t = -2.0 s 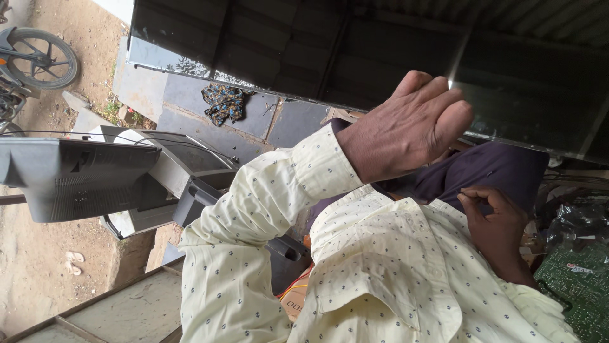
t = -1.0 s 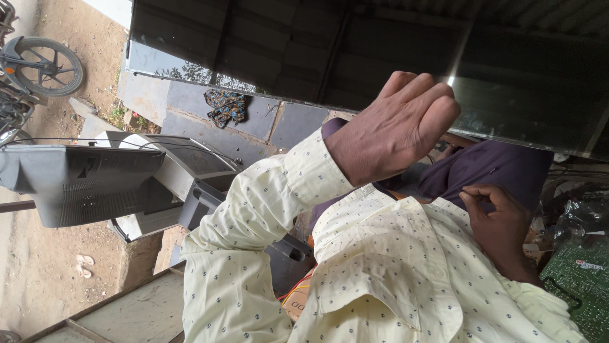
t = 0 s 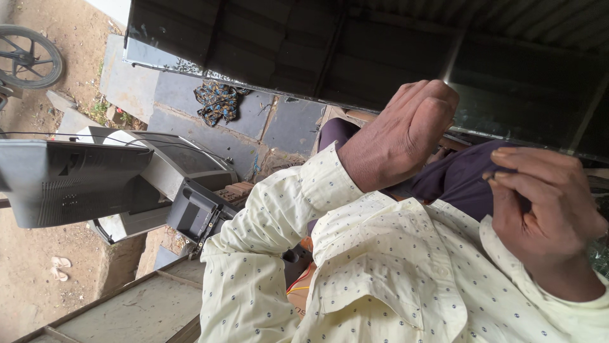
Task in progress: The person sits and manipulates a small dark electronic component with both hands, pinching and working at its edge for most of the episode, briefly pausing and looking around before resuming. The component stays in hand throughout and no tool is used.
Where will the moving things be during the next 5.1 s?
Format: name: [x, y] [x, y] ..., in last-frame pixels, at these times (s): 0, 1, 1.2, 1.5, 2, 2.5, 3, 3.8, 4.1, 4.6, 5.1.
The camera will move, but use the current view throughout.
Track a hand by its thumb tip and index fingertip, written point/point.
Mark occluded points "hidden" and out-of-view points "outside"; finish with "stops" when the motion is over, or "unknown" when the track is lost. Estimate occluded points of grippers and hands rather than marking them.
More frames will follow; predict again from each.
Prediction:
small black adhesive tape scrap: hidden hidden hidden hidden hidden [461, 108] [463, 95] [536, 100] hidden hidden hidden
left hand: [442, 129]/[443, 123] [441, 130]/[444, 117] [443, 126]/[446, 115] [442, 123]/[442, 112] [446, 121]/[443, 101] [447, 147]/[394, 109] [430, 116]/[413, 96] [466, 148]/[446, 99] [470, 192]/[476, 156] [464, 184]/[466, 163] [451, 166]/[444, 167]
right hand: [487, 173]/[501, 177] [451, 177]/[456, 163] [456, 182]/[474, 178] [480, 157]/[520, 127] [462, 105]/[462, 74] [460, 110]/[477, 102] [457, 101]/[482, 92] [527, 114]/[534, 89] [484, 166]/[505, 148] [474, 180]/[487, 174] [485, 190]/[504, 176]

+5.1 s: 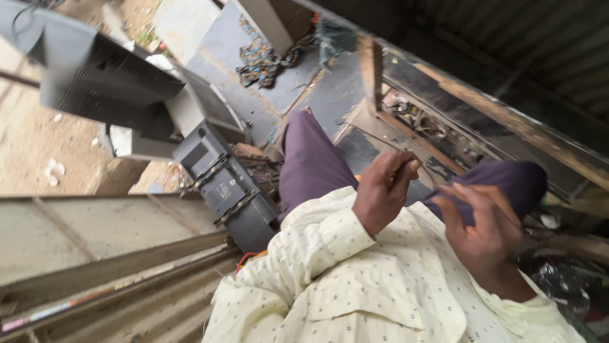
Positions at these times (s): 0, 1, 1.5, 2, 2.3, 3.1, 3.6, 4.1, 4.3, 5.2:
left hand: [415, 163]/[410, 165] [297, 94]/[299, 89] [279, 38]/[275, 51] outside outside outside outside outside outside outside
right hand: [436, 195]/[455, 184] [345, 60]/[354, 24] [363, 69]/[374, 37] outside outside outside outside outside outside outside

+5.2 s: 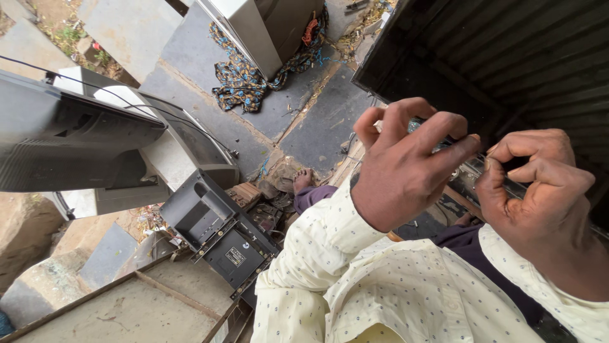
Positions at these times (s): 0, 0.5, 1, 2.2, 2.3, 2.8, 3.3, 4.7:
long thin black adhesive strip: [482, 154] [479, 149] [429, 148] [434, 102] [437, 99] [428, 90] [478, 94] [562, 133]
left hand: [456, 162]/[477, 141] [455, 153]/[469, 133] [450, 147]/[456, 144] [419, 104]/[414, 76] [412, 99]/[414, 73] [416, 80]/[389, 43] [483, 111]/[438, 39] [497, 154]/[498, 154]
right hand: [490, 157]/[523, 166] [484, 161]/[520, 154] [452, 131]/[457, 109] [468, 102]/[475, 82] [469, 102]/[475, 82] [462, 101]/[467, 78] [498, 128]/[482, 117] [553, 166]/[553, 134]

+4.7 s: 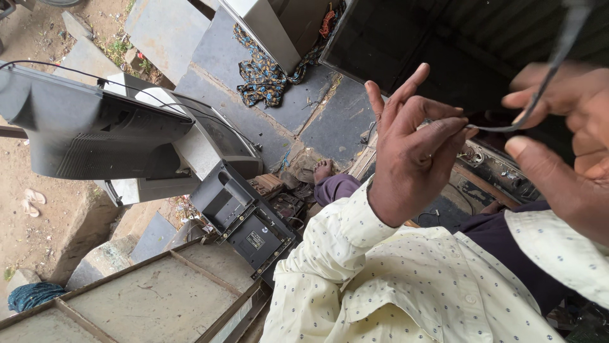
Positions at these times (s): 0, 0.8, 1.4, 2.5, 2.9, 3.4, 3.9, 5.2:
long thin black adhesive strip: [528, 110] [490, 121] [490, 115] [578, 122] [474, 211] hidden hidden hidden
left hand: [467, 133]/[467, 133] [473, 150]/[473, 134] [469, 154]/[447, 128] [435, 132]/[418, 115] [480, 232]/[471, 193] [452, 254]/[456, 245] [483, 273]/[484, 251] [307, 127]/[279, 111]
right hand: [521, 143]/[520, 111] [492, 138]/[471, 121] [484, 138]/[476, 125] [537, 138]/[537, 128] [488, 219]/[491, 199] [463, 262]/[472, 248] [503, 288]/[497, 269] [605, 241]/outside

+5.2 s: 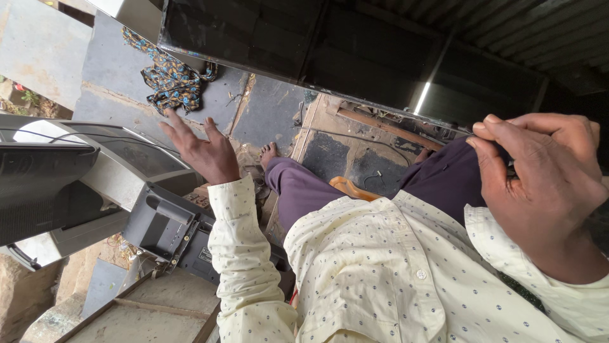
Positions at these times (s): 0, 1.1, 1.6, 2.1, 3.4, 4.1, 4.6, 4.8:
left hand: [208, 112]/[169, 102] [421, 135]/[422, 143] [420, 133]/[417, 150] [424, 140]/[424, 150] [425, 145]/[420, 163] [423, 142]/[423, 158] [425, 140]/[419, 162] [424, 141]/[424, 159]
right hand: [472, 140]/[486, 123] [466, 145]/[475, 138] [463, 147]/[478, 147] [468, 150]/[481, 151] [481, 150]/[506, 131] [470, 153]/[486, 136] [461, 152]/[481, 150] [462, 144]/[485, 141]

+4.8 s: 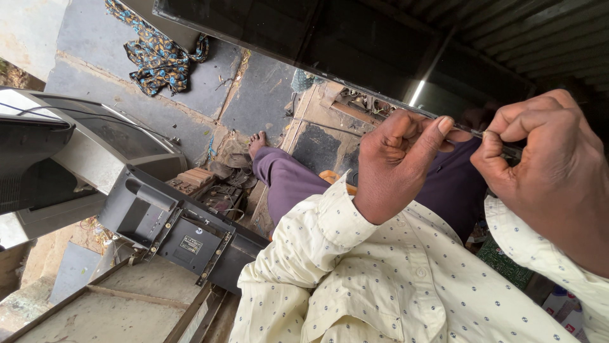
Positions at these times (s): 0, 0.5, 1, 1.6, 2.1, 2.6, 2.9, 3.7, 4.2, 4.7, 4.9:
short thin black adhesive strip: [478, 132] [482, 133] [487, 133] [497, 138] hidden hidden hidden hidden [518, 146] hidden hidden
left hand: [443, 126]/[439, 146] [444, 126]/[440, 145] [448, 125]/[445, 138] [486, 141]/[503, 92] [507, 130]/[532, 98] [518, 123]/[567, 89] [526, 133]/[579, 98] [536, 134]/[596, 106] [493, 134]/[558, 87] [524, 230]/[544, 166] [500, 222]/[516, 203]
right hand: [482, 132]/[514, 127] [493, 132]/[530, 128] [500, 134]/[539, 130] [504, 136]/[548, 135] [495, 139]/[551, 136] [500, 136]/[556, 127] [511, 150]/[562, 121] [511, 142]/[562, 115] [539, 146]/[567, 128] [538, 202]/[556, 189] [488, 211]/[519, 200]

